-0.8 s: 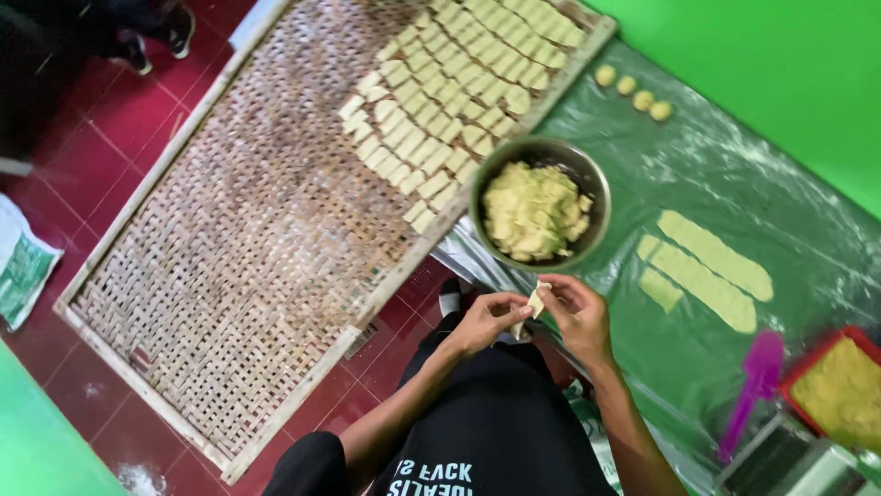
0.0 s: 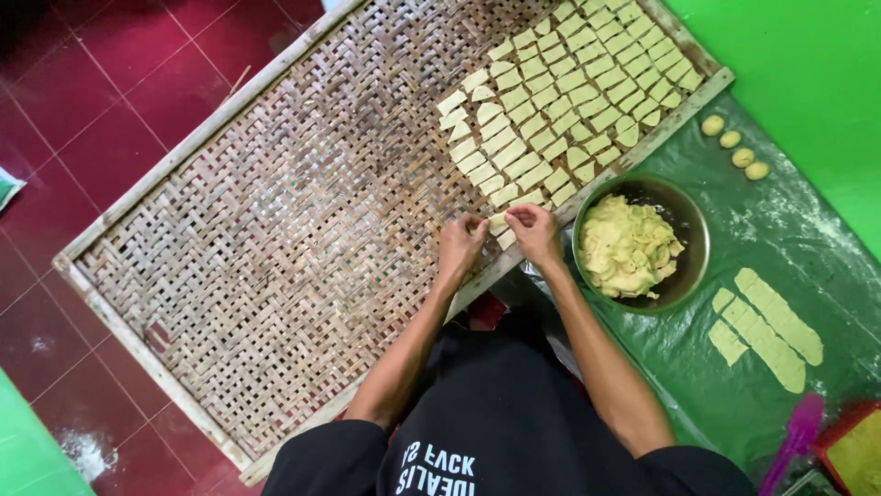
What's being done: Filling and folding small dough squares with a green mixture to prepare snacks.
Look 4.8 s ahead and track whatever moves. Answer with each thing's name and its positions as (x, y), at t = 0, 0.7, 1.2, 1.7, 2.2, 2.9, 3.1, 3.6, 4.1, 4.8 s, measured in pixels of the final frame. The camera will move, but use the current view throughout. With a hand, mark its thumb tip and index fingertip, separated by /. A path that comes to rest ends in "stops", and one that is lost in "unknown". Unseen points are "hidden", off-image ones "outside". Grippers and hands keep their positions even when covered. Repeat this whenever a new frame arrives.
small pale dough strip: hidden hidden (461, 209) (477, 217) (474, 214) (484, 224) stops
small pale dough strip: (732, 350) (732, 350) (732, 350) (732, 350) (732, 350) (732, 350) (732, 350) (732, 350) (732, 350) (735, 377)
left hand: (489, 225)/(485, 229) (479, 221)/(473, 225) (472, 210)/(465, 201) (471, 216)/(464, 210) (468, 221)/(463, 214) (469, 221)/(464, 216) (463, 216)/(458, 212) (619, 297)/(626, 290) (707, 385)/(707, 373) (731, 366)/(737, 358)
right hand: (507, 217)/(510, 211) (497, 213)/(498, 209) (497, 214)/(498, 209) (489, 216)/(489, 209) (488, 209)/(487, 206) (519, 233)/(521, 230) (549, 276)/(549, 271) (633, 325)/(631, 319) (738, 389)/(741, 383) (742, 375)/(747, 376)

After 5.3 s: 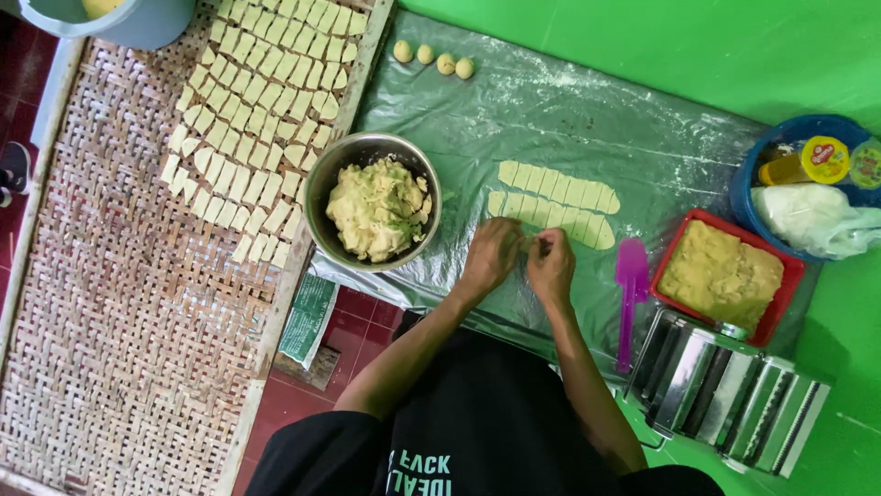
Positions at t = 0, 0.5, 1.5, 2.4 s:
small pale dough strip: (526, 249) (518, 252) (262, 270) (256, 245)
small pale dough strip: hidden (486, 252) (265, 300) hidden
left hand: (526, 239)/(522, 238) (485, 238)/(486, 231) (256, 284)/(261, 279) (244, 256)/(246, 256)
right hand: (534, 243)/(539, 237) (522, 254)/(522, 247) (257, 261)/(260, 257) (263, 237)/(260, 235)

